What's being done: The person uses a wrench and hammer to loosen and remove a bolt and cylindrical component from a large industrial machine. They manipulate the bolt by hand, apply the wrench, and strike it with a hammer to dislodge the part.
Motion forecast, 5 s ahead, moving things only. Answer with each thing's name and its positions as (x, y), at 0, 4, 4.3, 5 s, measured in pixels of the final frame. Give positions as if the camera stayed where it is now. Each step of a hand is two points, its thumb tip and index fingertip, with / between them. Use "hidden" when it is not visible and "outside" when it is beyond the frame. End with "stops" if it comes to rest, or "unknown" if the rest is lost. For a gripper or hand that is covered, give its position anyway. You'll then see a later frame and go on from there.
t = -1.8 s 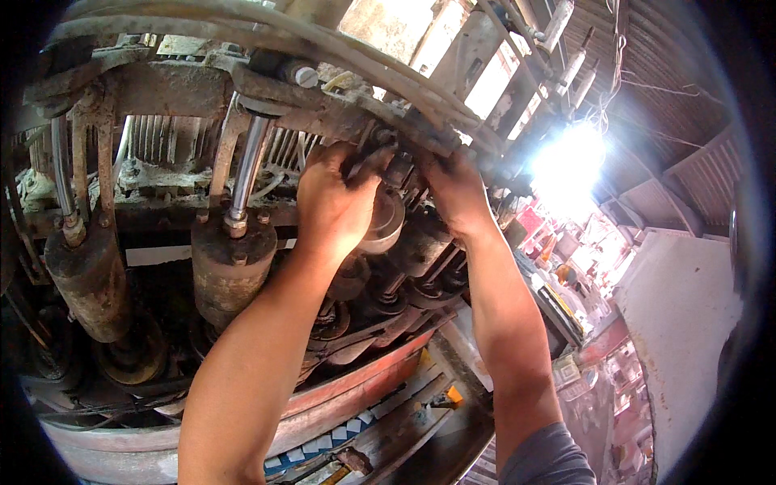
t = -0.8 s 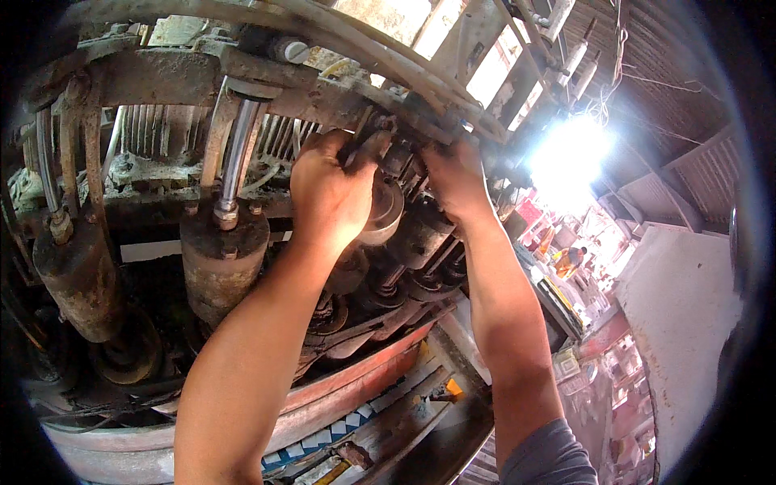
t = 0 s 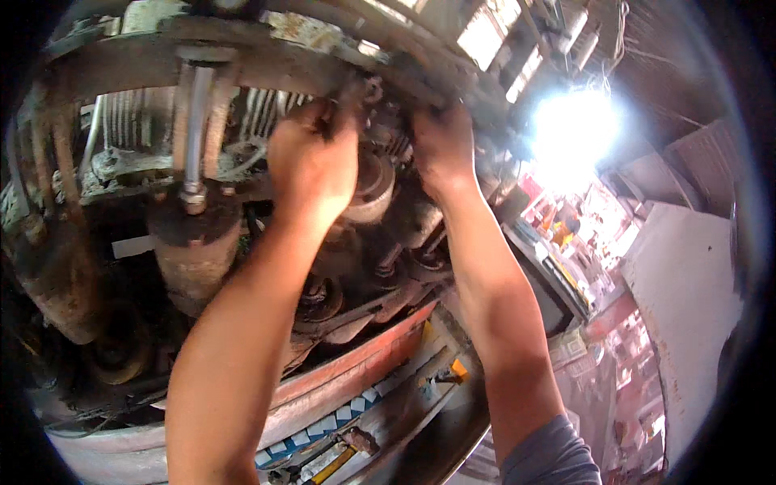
yellow-handled hammer: (332, 464) (329, 467) (330, 466) (356, 451)
right hand: (405, 103)/(400, 81) (320, 460)/(321, 461) (318, 469)/(317, 471) (354, 441)/(348, 445)

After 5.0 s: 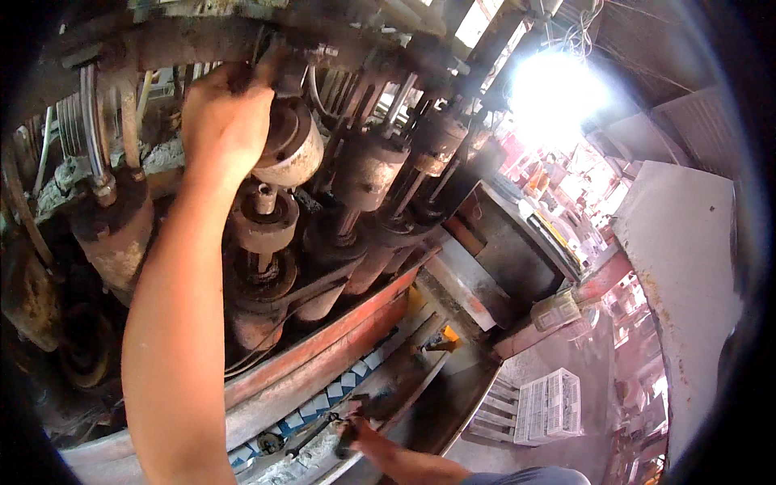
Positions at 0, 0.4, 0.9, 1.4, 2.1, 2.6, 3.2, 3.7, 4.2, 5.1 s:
yellow-handled hammer: (349, 430) (437, 379) hidden (686, 202) (535, 111) (490, 124) (511, 156) (433, 168) (446, 195) (533, 367)
left hand: (278, 60)/(259, 77) (292, 59)/(271, 72) (287, 67)/(267, 79) (287, 68)/(269, 77) (294, 66)/(275, 82) (289, 67)/(268, 78) (300, 61)/(277, 73) (291, 63)/(272, 68) (289, 69)/(267, 79) (282, 63)/(274, 70)
right hand: (347, 420)/(342, 424) (434, 405)/(428, 388) (495, 270)/(441, 247) (498, 180)/(437, 193) (526, 92)/(474, 91) (507, 102)/(451, 107) (524, 86)/(478, 73) (468, 131)/(397, 120) (465, 124)/(436, 140) (499, 371)/(459, 342)

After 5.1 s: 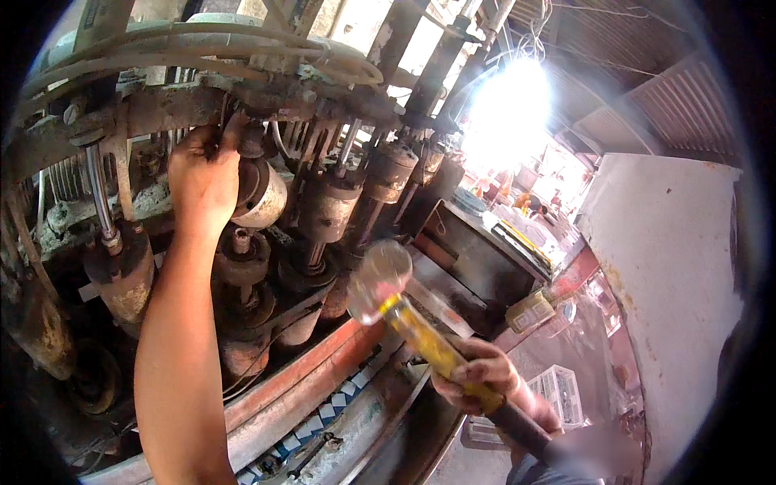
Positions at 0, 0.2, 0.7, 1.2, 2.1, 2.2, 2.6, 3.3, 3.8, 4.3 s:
yellow-handled hammer: (436, 352) (435, 383) (376, 423) (287, 442) stops
thick metal bolt: hidden hidden hidden hidden (333, 89) (336, 93) (370, 129) (377, 334) (369, 362) (370, 281)
left hand: (238, 121)/(233, 125) (240, 119)/(229, 123) (236, 118)/(227, 119) (249, 112)/(237, 120) (189, 145)/(193, 155) (227, 184)/(212, 187) (281, 225)/(233, 206) (274, 224)/(220, 200) (213, 219)/(197, 207) (104, 330)/(86, 297)
right hand: (460, 368)/(424, 348) (434, 386)/(418, 378) (370, 433)/(376, 429) (354, 385)/(352, 378) (294, 129)/(297, 120) (294, 126)/(298, 114) (326, 145)/(331, 135) (371, 308)/(363, 298) (359, 351)/(350, 345) (342, 282)/(344, 253)

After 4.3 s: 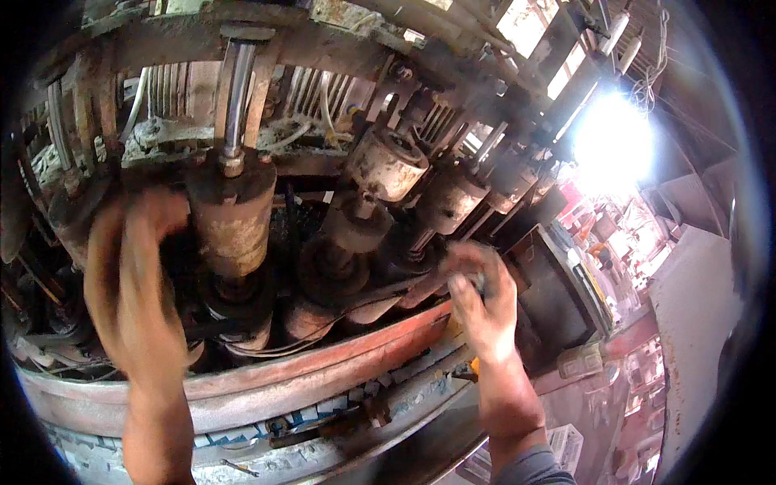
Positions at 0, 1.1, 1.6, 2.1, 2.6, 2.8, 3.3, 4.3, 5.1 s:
grimy metal cylinder housing: (388, 165) (379, 151) (384, 148) (388, 153) (389, 152) (389, 151) (389, 154) (388, 150) (376, 172)
left hand: (185, 255)/(172, 214) (325, 153)/(318, 145) (330, 111)/(332, 118) (327, 78)/(344, 101) (330, 79)/(344, 98) (337, 81)/(350, 101) (335, 82)/(351, 102) (352, 92)/(360, 104) (377, 248)/(334, 200)
right hand: (448, 276)/(456, 248) (354, 170)/(394, 143) (359, 164)/(391, 138) (363, 168)/(394, 133) (366, 169)/(398, 137) (367, 167)/(399, 135) (367, 169)/(402, 140) (366, 170)/(399, 140) (381, 163)/(391, 144)

